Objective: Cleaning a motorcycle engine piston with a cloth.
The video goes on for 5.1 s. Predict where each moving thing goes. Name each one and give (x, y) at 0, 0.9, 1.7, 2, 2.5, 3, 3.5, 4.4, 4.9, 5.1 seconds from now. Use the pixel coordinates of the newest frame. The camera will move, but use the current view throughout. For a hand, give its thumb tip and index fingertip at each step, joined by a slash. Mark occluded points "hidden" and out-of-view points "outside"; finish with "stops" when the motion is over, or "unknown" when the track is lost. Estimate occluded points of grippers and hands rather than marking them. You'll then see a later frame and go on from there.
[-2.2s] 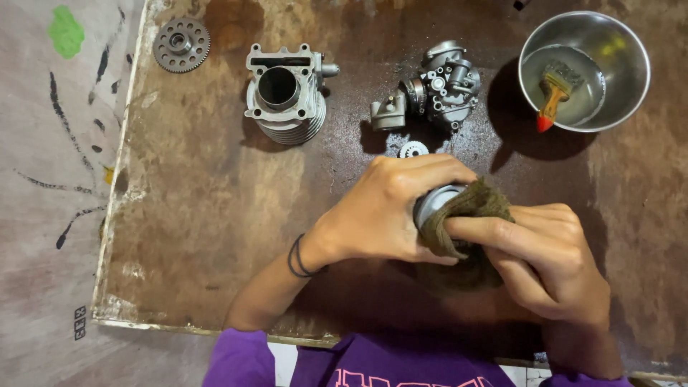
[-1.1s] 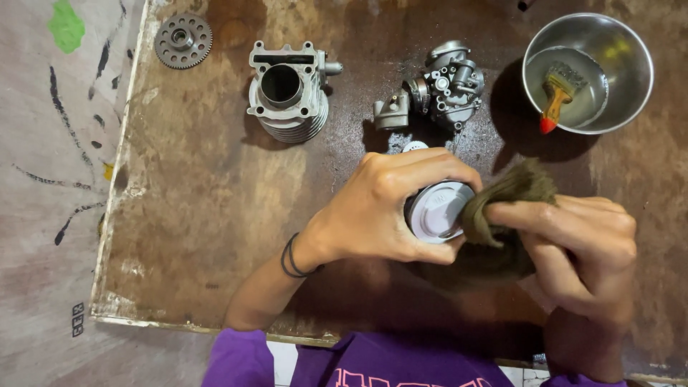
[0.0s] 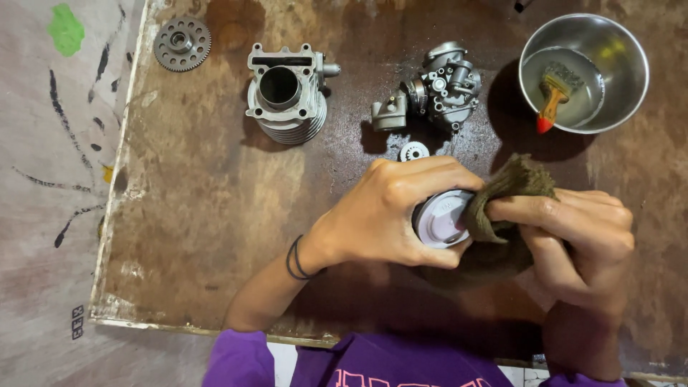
silver metal piston: (445, 218) (446, 213) (446, 215) (447, 217) (446, 215) (441, 214) (446, 196) (443, 200) (448, 205) (448, 210)
olive green cloth: (503, 215) (480, 225) (482, 216) (479, 219) (477, 217) (469, 220) (475, 222) (468, 230) (475, 228) (484, 221)
left hand: (459, 247)/(479, 185) (459, 245)/(479, 182) (458, 249)/(483, 178) (463, 243)/(485, 182) (456, 244)/(481, 173) (459, 238)/(478, 178) (460, 231)/(473, 169) (457, 226)/(472, 173) (465, 229)/(480, 178) (462, 238)/(479, 178)
right hand: (531, 225)/(504, 200) (498, 231)/(478, 205) (500, 232)/(482, 204) (495, 241)/(480, 210) (490, 216)/(480, 194) (477, 224)/(471, 198) (451, 233)/(467, 206) (481, 242)/(460, 218) (492, 232)/(477, 208) (495, 225)/(482, 201)

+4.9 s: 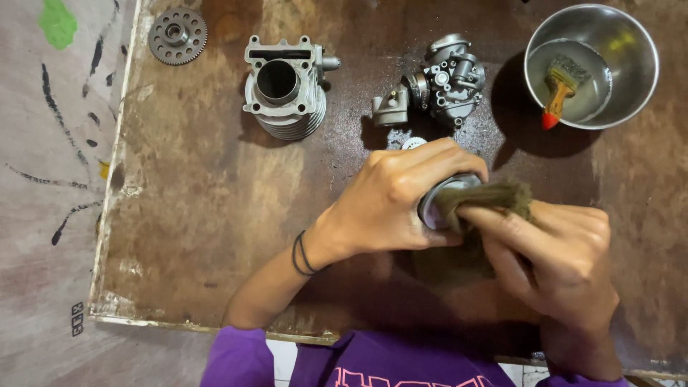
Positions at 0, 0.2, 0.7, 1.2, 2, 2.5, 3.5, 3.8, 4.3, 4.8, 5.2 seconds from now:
olive green cloth: (476, 224) (486, 217) (486, 219) (481, 223) (489, 228) (499, 225) (482, 218) (482, 216) (468, 230) (468, 232) (499, 216)
left hand: (467, 225)/(481, 173) (463, 234)/(480, 173) (458, 238)/(482, 177) (460, 243)/(482, 177) (456, 237)/(475, 172) (458, 232)/(478, 183) (464, 226)/(483, 175) (462, 235)/(485, 172) (475, 235)/(484, 181) (464, 233)/(485, 178) (460, 219)/(474, 166)
right hand: (494, 228)/(478, 203) (497, 221)/(483, 196) (488, 227)/(476, 207) (488, 234)/(476, 212) (501, 243)/(482, 216) (519, 226)/(503, 201) (494, 225)/(483, 201) (496, 224)/(484, 198) (477, 256)/(461, 235) (475, 240)/(468, 223) (515, 216)/(504, 194)

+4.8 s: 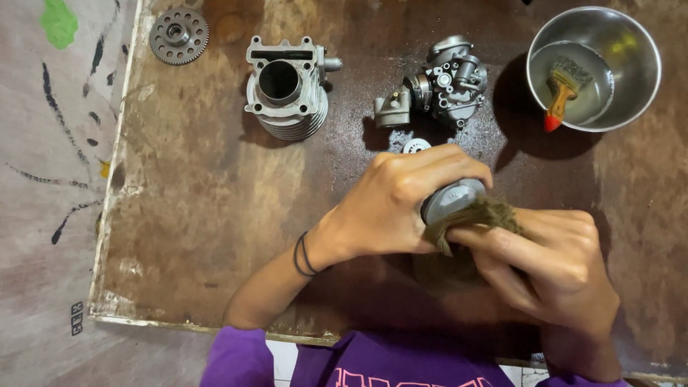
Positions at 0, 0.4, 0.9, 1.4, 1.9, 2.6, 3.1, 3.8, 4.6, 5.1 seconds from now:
silver metal piston: (453, 206) (446, 197) (451, 207) (451, 205) (452, 206) (451, 206) (452, 206) (454, 214) (450, 209) (443, 193)
olive green cloth: (470, 234) (501, 218) (505, 213) (493, 229) (486, 236) (495, 233) (498, 228) (496, 235) (498, 230) (487, 235)
left hand: (465, 235)/(487, 180) (462, 221)/(476, 168) (467, 231)/(484, 175) (469, 239)/(484, 180) (470, 243)/(486, 182) (466, 235)/(481, 177) (466, 240)/(482, 177) (466, 243)/(483, 187) (466, 241)/(493, 173) (461, 233)/(494, 149)
right hand: (477, 242)/(469, 225) (517, 219)/(506, 196) (518, 217)/(507, 195) (500, 248)/(487, 219) (497, 257)/(481, 230) (510, 224)/(500, 205) (505, 235)/(492, 213) (507, 240)/(499, 210) (502, 247)/(491, 224) (510, 256)/(491, 219)

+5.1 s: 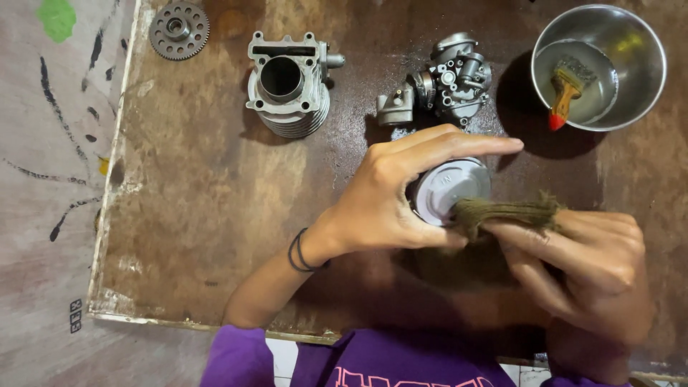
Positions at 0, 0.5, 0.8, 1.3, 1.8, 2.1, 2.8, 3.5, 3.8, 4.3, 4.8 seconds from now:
silver metal piston: (450, 191) (446, 185) (456, 196) (454, 180) (476, 182) (471, 185) (479, 196) (472, 213) (459, 222) (460, 233) (459, 234)
olive green cloth: (491, 234) (503, 218) (512, 214) (533, 213) (533, 218) (547, 223) (506, 235) (516, 243) (505, 249) (510, 239) (520, 226)
left hand: (468, 232)/(505, 148) (477, 230)/(509, 124) (465, 237)/(484, 123) (485, 243)/(447, 143) (485, 250)/(496, 147) (483, 250)/(493, 145) (488, 235)/(515, 153) (475, 255)/(496, 175) (460, 268)/(486, 197) (475, 271)/(492, 202) (481, 271)/(492, 201)
right hand: (514, 256)/(497, 219) (525, 218)/(518, 178) (523, 217)/(517, 173) (550, 214)/(550, 174) (539, 223)/(544, 183) (552, 234)/(556, 202) (530, 232)/(526, 202) (526, 269)/(511, 241) (513, 277)/(499, 253) (517, 266)/(510, 236) (522, 248)/(514, 217)

